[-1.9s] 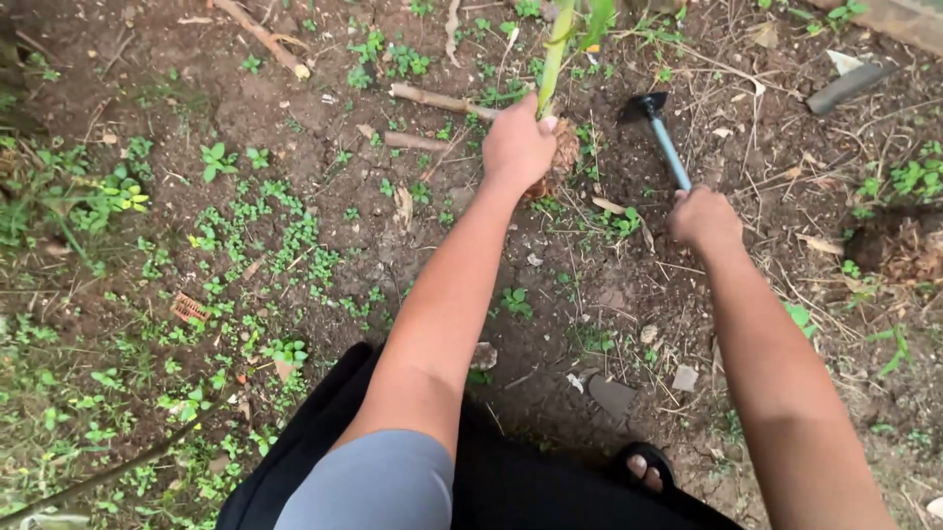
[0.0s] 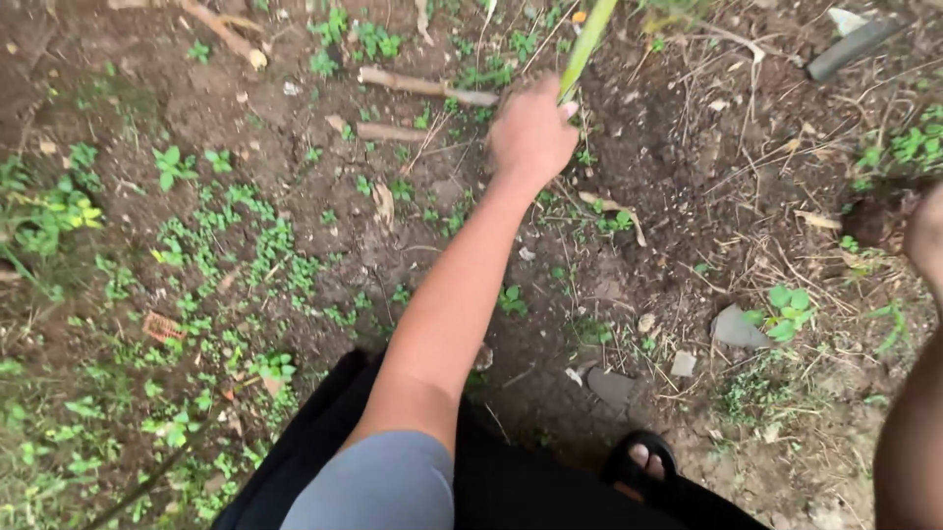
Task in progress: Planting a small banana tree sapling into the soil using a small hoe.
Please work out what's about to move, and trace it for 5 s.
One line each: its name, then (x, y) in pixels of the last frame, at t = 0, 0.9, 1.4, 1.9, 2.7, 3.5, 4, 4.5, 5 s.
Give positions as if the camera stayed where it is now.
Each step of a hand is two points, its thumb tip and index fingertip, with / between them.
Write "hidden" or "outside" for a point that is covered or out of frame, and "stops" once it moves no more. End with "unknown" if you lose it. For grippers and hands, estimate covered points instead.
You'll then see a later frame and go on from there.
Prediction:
small hoe with light blue handle: hidden (926, 106) (684, 149) (704, 134) (662, 145) (837, 89) (670, 128) (684, 144) (864, 105)
small green banana sapling: (584, 49) (563, 54) (549, 40) (571, 43) (544, 44) (563, 55) (546, 45) (555, 46) (547, 56)
left hand: (564, 118)/(554, 94) (556, 107)/(544, 93) (548, 99)/(536, 77) (558, 104)/(545, 86) (544, 104)/(530, 85) (557, 105)/(545, 89) (545, 105)/(531, 83) stops
right hand: (877, 194)/(900, 200) (868, 153)/(850, 158) (685, 206)/(683, 221) (711, 205)/(708, 214) (678, 182)/(684, 186) (831, 164)/(816, 186) (681, 175)/(688, 184) (700, 173)/(688, 193) (792, 158)/(788, 155)

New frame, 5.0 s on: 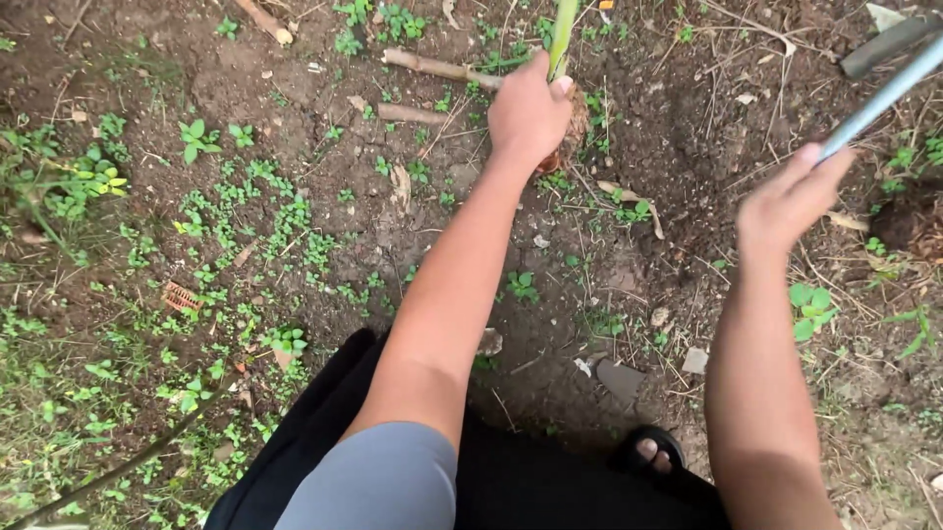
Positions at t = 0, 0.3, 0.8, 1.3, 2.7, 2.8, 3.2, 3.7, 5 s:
small hoe with light blue handle: (884, 97) (736, 121) (760, 140) (709, 153) (716, 163) (725, 187) (901, 98) (797, 82) (699, 161)
right hand: (806, 150)/(803, 147) (721, 174)/(715, 196) (751, 203)/(729, 220) (717, 194)/(701, 216) (733, 214)/(746, 229) (763, 233)/(778, 237) (819, 134)/(806, 136) (760, 159)/(754, 165) (739, 200)/(762, 201)

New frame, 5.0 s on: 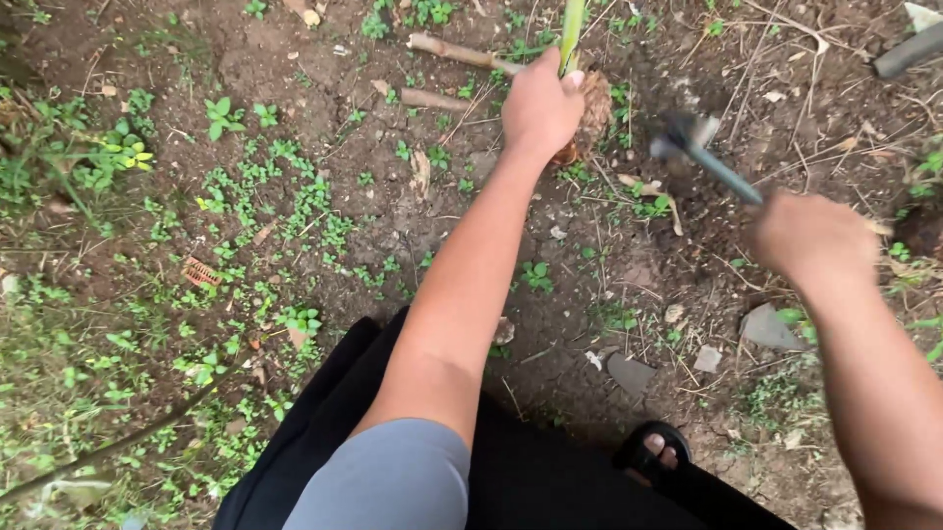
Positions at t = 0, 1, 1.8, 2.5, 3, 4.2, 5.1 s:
small hoe with light blue handle: (716, 168) (805, 92) (707, 107) (718, 83) (695, 94) (812, 75) (778, 46)
small green banana sapling: (570, 35) (568, 39) (571, 28) (572, 24) (561, 14) (563, 38) (570, 25)
right hand: (755, 208)/(777, 210) (803, 175)/(803, 188) (719, 169)/(728, 167) (723, 154)/(735, 149) (710, 154)/(723, 146) (803, 144)/(810, 145) (745, 124)/(752, 124)

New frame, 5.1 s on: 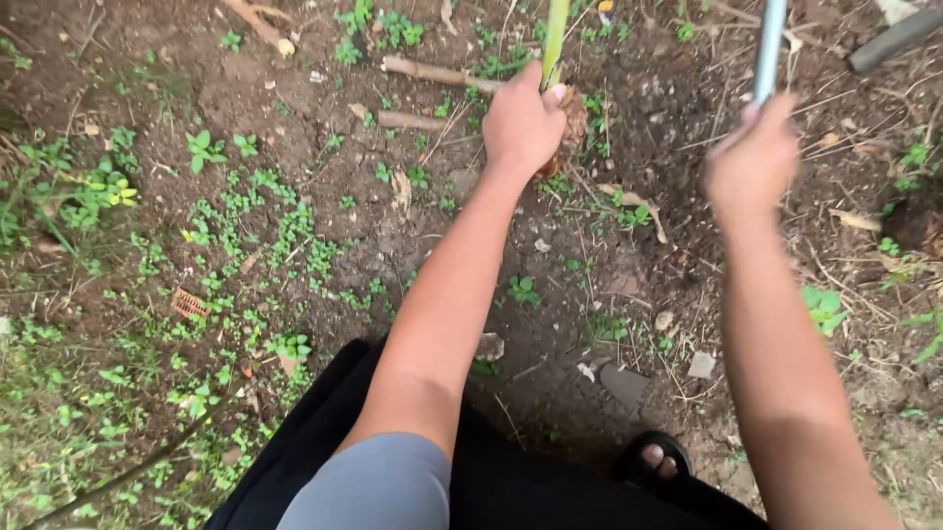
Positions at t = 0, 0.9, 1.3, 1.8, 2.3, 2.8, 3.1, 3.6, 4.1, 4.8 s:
small hoe with light blue handle: (769, 47) (779, 64) (708, 92) (788, 130) (765, 90) (790, 79) (696, 139) (679, 131) (701, 106) (712, 112)
small green banana sapling: (554, 40) (550, 43) (549, 53) (545, 52) (555, 53) (545, 51) (537, 39) (536, 54) (534, 52) (537, 39)
right hand: (740, 126)/(748, 126) (730, 151)/(739, 148) (696, 171)/(707, 162) (855, 200)/(854, 208) (754, 163)/(751, 181) (792, 166)/(798, 169) (715, 203)/(734, 207) (712, 166)/(727, 162) (707, 173)/(727, 170) (726, 172)/(737, 171)

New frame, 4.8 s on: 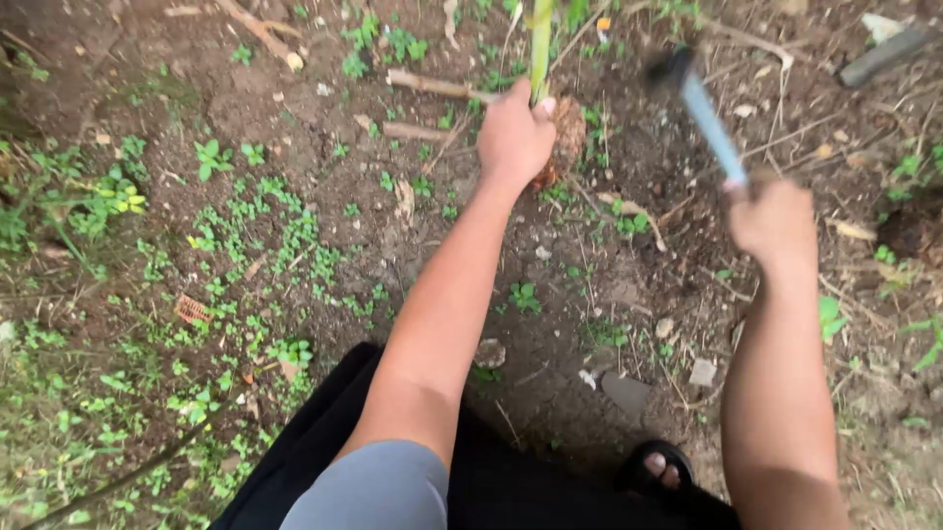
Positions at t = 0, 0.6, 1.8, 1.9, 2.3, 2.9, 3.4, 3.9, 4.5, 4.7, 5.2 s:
small hoe with light blue handle: (709, 124) (756, 104) (732, 41) (665, 104) (764, 10) (691, 73) (670, 126) (673, 135) (673, 139) (690, 141) (779, 163)
small green banana sapling: (539, 52) (534, 56) (539, 6) outside (516, 24) (543, 22) (544, 14) (549, 12) (555, 28) (553, 26) outside
left hand: (542, 107)/(530, 86) (547, 104)/(531, 73) (540, 105)/(527, 91) (538, 106)/(527, 94) (525, 108)/(518, 103) (538, 112)/(528, 103) (538, 108)/(528, 98) (540, 109)/(529, 103) (541, 114)/(530, 101) (543, 114)/(531, 102) (561, 83)/(546, 79)
right hand: (722, 182)/(733, 181) (802, 180)/(817, 182) (720, 120)/(729, 114) (685, 155)/(699, 151) (737, 115)/(743, 112) (699, 143)/(714, 133) (720, 155)/(728, 152) (713, 170)/(717, 174) (705, 171)/(722, 168) (715, 193)/(724, 192) (818, 232)/(824, 226)

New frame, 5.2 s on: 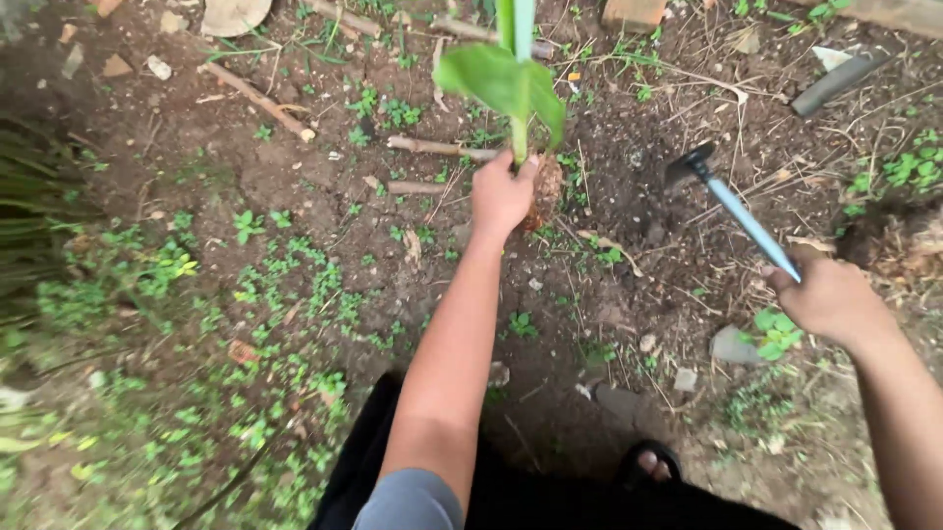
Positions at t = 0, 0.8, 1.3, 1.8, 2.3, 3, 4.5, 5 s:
small hoe with light blue handle: (740, 215) (789, 187) (730, 177) (638, 214) (641, 216) (627, 242) (692, 169) (672, 192)
small green banana sapling: (519, 103) (510, 166) (455, 200) stops
left hand: (536, 163)/(524, 155) (532, 242)/(524, 238) (621, 410)/(604, 391) (654, 287)/(639, 275) (646, 393)/(637, 380) (683, 405)/(675, 389) (687, 395)/(676, 379) (684, 393)/(675, 377)
right hand: (773, 279)/(783, 270) (821, 276)/(824, 266) (758, 240)/(766, 244) (672, 255)/(674, 259) (666, 260)/(670, 269) (659, 276)/(661, 273) (691, 242)/(688, 247) (665, 254)/(663, 260)

